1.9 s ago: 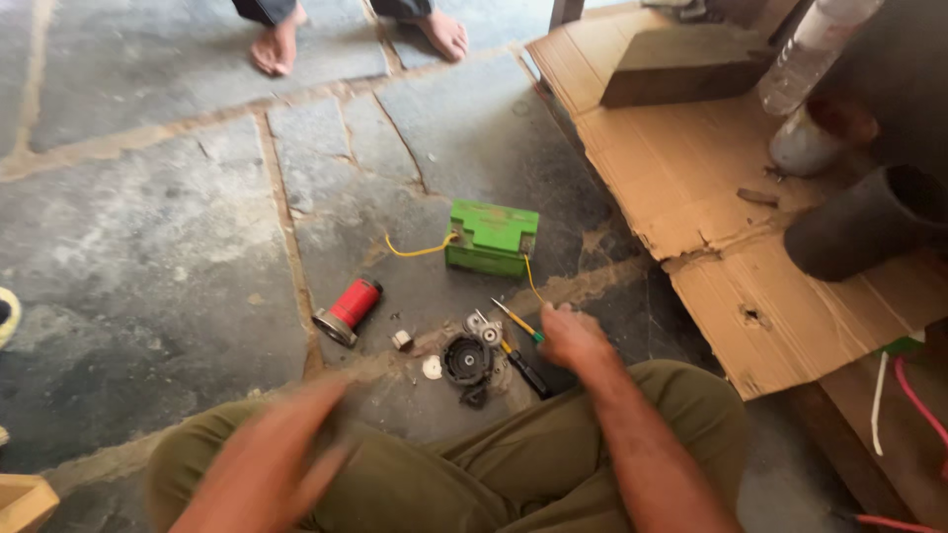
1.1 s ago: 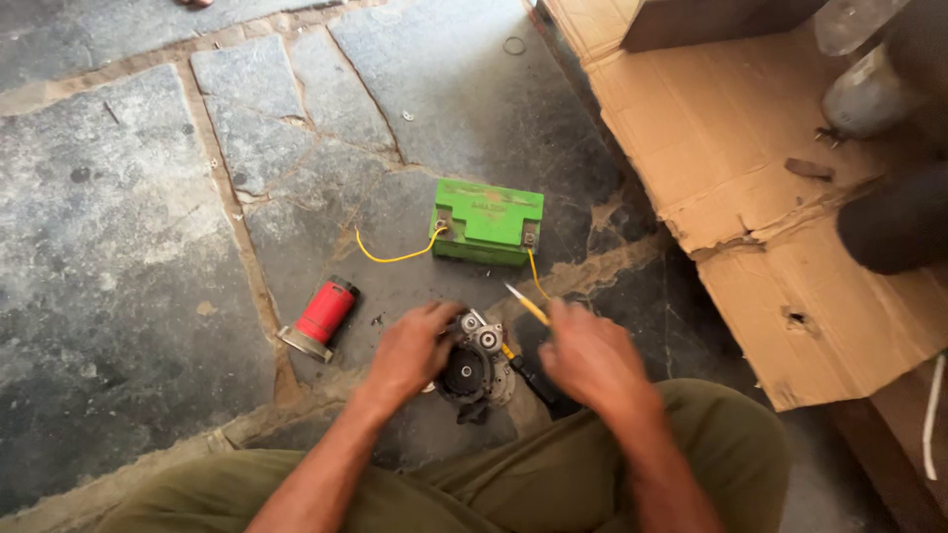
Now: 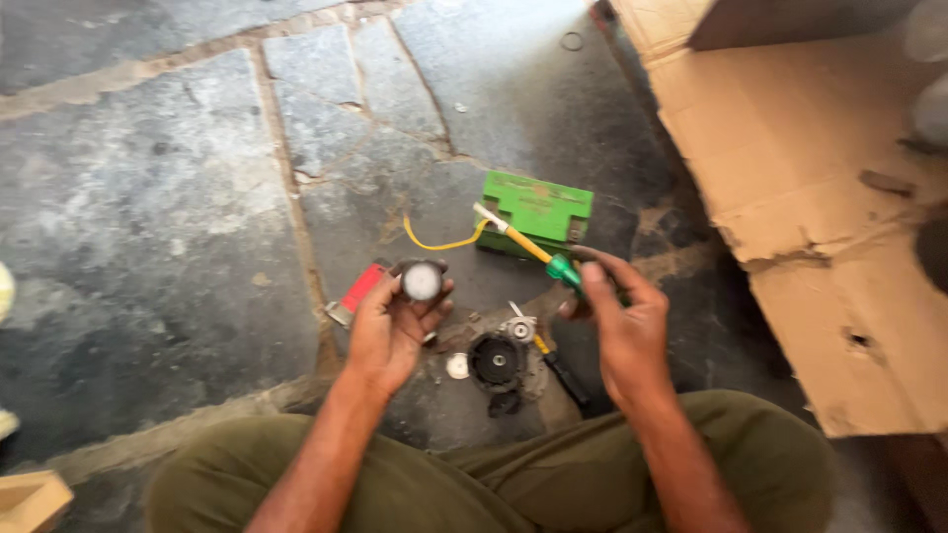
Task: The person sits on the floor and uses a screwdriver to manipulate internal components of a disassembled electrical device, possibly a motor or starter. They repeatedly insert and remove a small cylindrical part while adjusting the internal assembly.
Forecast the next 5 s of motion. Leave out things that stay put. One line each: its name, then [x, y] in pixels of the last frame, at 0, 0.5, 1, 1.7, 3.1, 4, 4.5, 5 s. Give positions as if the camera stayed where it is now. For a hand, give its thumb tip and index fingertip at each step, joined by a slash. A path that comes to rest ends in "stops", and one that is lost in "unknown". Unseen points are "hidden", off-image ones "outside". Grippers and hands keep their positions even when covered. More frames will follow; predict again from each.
green-handled screwdriver: [554, 265] [531, 278] [507, 308] [505, 318] [492, 344] [483, 355] [475, 361] [478, 372]
round grey metal disc: [422, 280] [429, 270] [435, 270] [462, 278] [456, 277] [456, 268] [456, 280] [460, 289]
left hand: [406, 264]/[427, 255] [394, 252]/[435, 250] [398, 245]/[446, 254] [436, 253]/[485, 256] [422, 248]/[475, 252] [426, 248]/[474, 252] [434, 253]/[477, 256] [435, 264]/[470, 254]
right hand: [586, 270]/[574, 255] [553, 308]/[547, 284] [512, 341]/[524, 310] [494, 328]/[500, 294] [487, 355]/[476, 321] [479, 367]/[466, 329] [466, 371]/[458, 330] [467, 384]/[465, 341]

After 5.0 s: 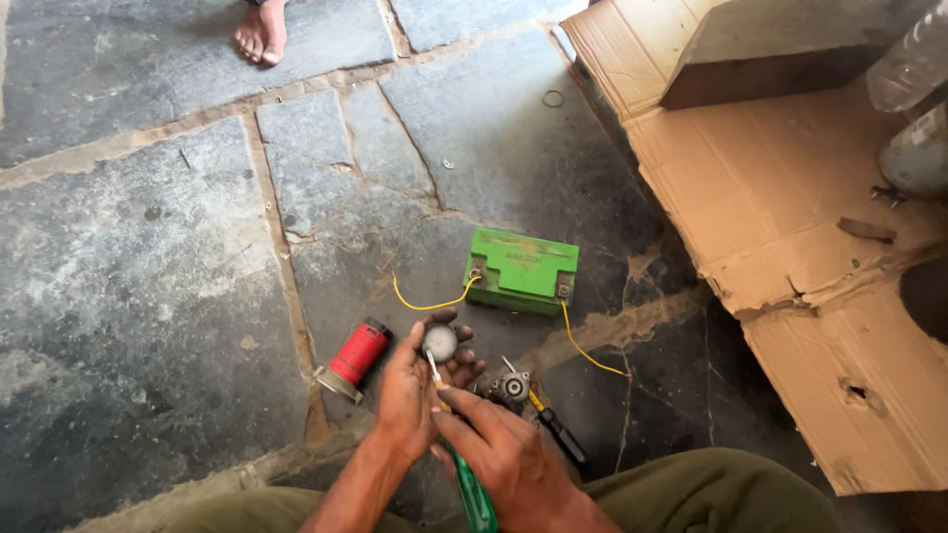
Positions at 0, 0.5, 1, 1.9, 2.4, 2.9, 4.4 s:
green-handled screwdriver: [453, 437] [446, 439] [442, 439] [458, 409] [456, 419] [514, 386] [476, 406]
right hand: [443, 450]/[438, 405] [437, 453]/[429, 409] [435, 443]/[428, 401] [443, 415]/[448, 374] [446, 413]/[436, 372] [481, 368]/[479, 363] [447, 396]/[449, 361]

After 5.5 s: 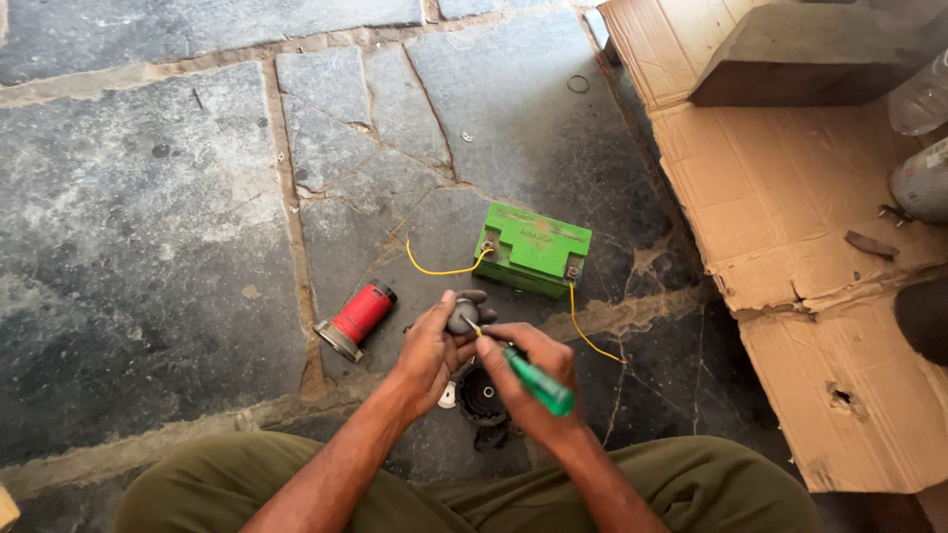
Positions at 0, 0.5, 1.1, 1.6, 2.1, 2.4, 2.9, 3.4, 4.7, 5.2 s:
green-handled screwdriver: [514, 358] [560, 319] [565, 311] [567, 306] [537, 334] [550, 341] [564, 364] [608, 355] stops
round grey metal disc: [462, 315] [443, 313] [466, 326] [466, 326] [466, 326] [466, 326] [466, 326] [466, 326] hidden hidden
red cylindrical motor with metal housing: [357, 318] [357, 318] [357, 318] [357, 318] [385, 306] [408, 318] [370, 296] [390, 278] [419, 307] [425, 311]
small slotted cylindrical metal rotor: hidden hidden hidden [346, 391] [346, 391] [346, 391] [346, 391] [346, 391] [538, 312] [544, 308]
left hand: [438, 294]/[471, 296] [440, 295]/[455, 295] [444, 334]/[446, 312] [407, 335]/[387, 312] [403, 322]/[363, 289] [396, 279]/[406, 289] [360, 261]/[375, 266] [366, 251]/[372, 255] [402, 278]/[431, 282] [408, 272]/[436, 282]
right hand: [487, 345]/[490, 330] [554, 302]/[541, 303] [568, 292]/[561, 291] [564, 289]/[560, 286] [530, 336]/[546, 316] [578, 347]/[579, 339] [573, 352]/[573, 345] [291, 431]/[245, 412] [507, 302]/[493, 291] [514, 298]/[497, 290]

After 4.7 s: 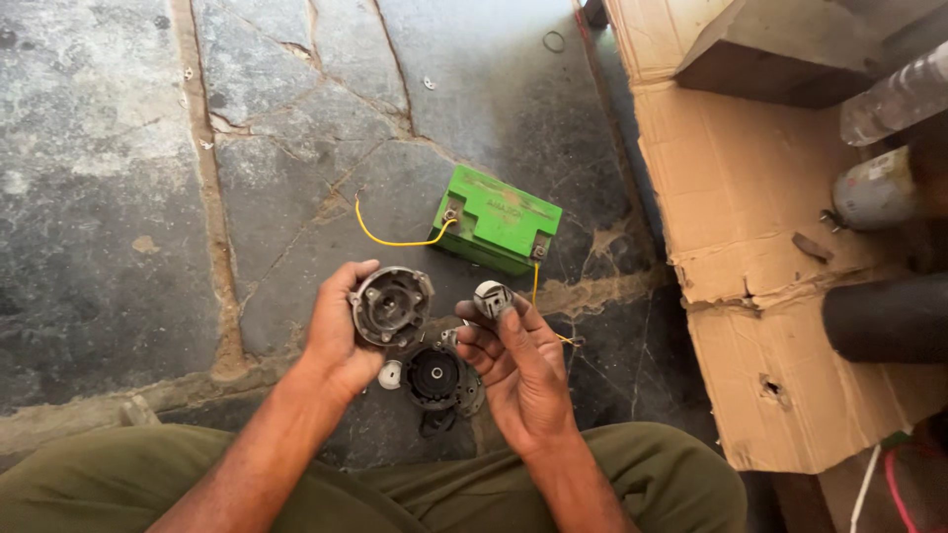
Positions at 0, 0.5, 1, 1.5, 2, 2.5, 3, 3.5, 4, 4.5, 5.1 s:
red cylindrical motor with metal housing: [390, 305] [388, 312] [374, 318] [373, 305] [378, 309] [380, 317] [383, 317] [389, 315] stops
small slotted cylindrical metal rotor: [492, 299] [497, 295] [494, 301] [490, 303] [489, 307] [500, 323] [495, 320] [469, 298] [483, 294] [475, 305] [466, 298]
left hand: [367, 267]/[403, 274] [378, 263]/[411, 276] [380, 266]/[411, 277] [368, 250]/[404, 265] [372, 254]/[411, 270] [369, 255]/[408, 273] [363, 257]/[404, 268] [371, 261]/[410, 273] [378, 257]/[406, 274] [382, 258]/[408, 275] [392, 257]/[401, 278]
right hand: [513, 314]/[492, 298] [517, 308]/[493, 295] [496, 322]/[479, 297] [497, 320]/[474, 303] [504, 324]/[482, 288] [522, 334]/[488, 315] [519, 334]/[487, 314] [468, 327]/[468, 285] [478, 329]/[471, 282] [471, 341]/[467, 295] [464, 328]/[468, 303]

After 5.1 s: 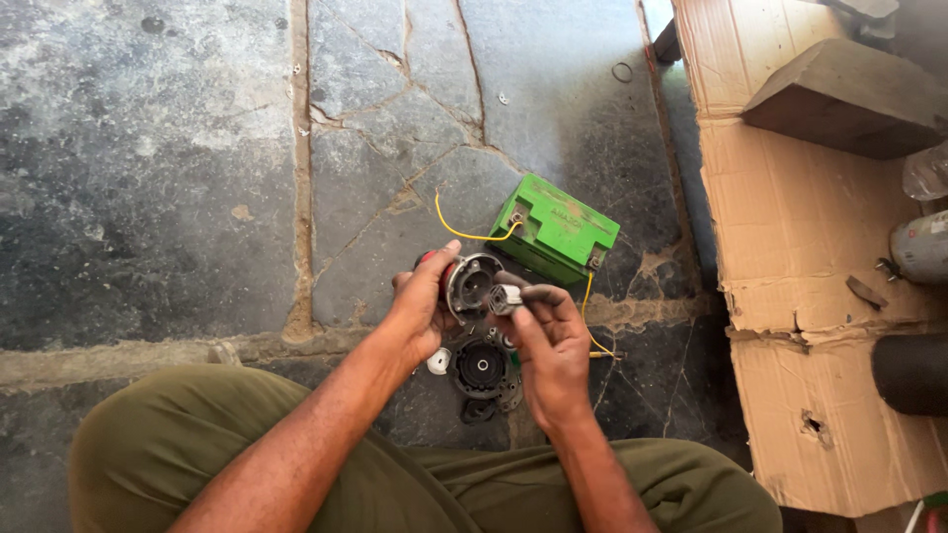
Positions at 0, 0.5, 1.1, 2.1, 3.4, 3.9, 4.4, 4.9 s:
red cylindrical motor with metal housing: [468, 286] [473, 290] [478, 294] [478, 306] [437, 252] [440, 247] [450, 262] [452, 263]
small slotted cylindrical metal rotor: [505, 299] [486, 299] [484, 297] [482, 307] [437, 254] [438, 248] [450, 263] [452, 263]
left hand: [455, 243]/[458, 265] [462, 249]/[439, 273] [464, 253]/[481, 274] [466, 254]/[476, 277] [414, 219]/[441, 229] [413, 216]/[440, 225] [428, 221]/[454, 237] [430, 219]/[456, 239]
right hand: [519, 312]/[524, 290] [484, 317]/[498, 288] [484, 317]/[498, 283] [483, 314]/[496, 293] [428, 348]/[421, 323] [482, 283]/[486, 264] [478, 268]/[483, 242] [482, 266]/[485, 245]

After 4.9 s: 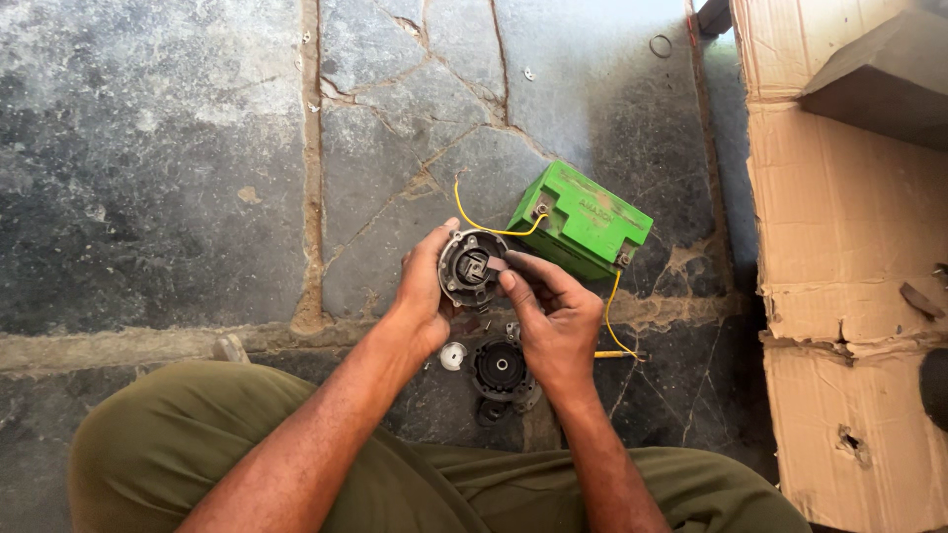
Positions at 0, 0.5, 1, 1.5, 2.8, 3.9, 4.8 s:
red cylindrical motor with metal housing: [472, 268] [472, 268] [474, 267] [473, 269] [474, 268] [450, 246] [420, 227]
small slotted cylindrical metal rotor: [472, 268] [472, 270] [476, 269] [480, 275] [474, 268] [451, 246] [418, 229]
left hand: [450, 220]/[477, 242] [449, 219]/[475, 240] [446, 226]/[436, 247] [454, 225]/[435, 247] [453, 222]/[479, 240] [408, 208]/[438, 213] [379, 198]/[411, 196]
right hand: [506, 276]/[510, 253] [505, 279]/[500, 259] [502, 288]/[497, 266] [501, 295]/[496, 274] [508, 277]/[525, 258] [443, 348]/[437, 330] [486, 294]/[491, 266]

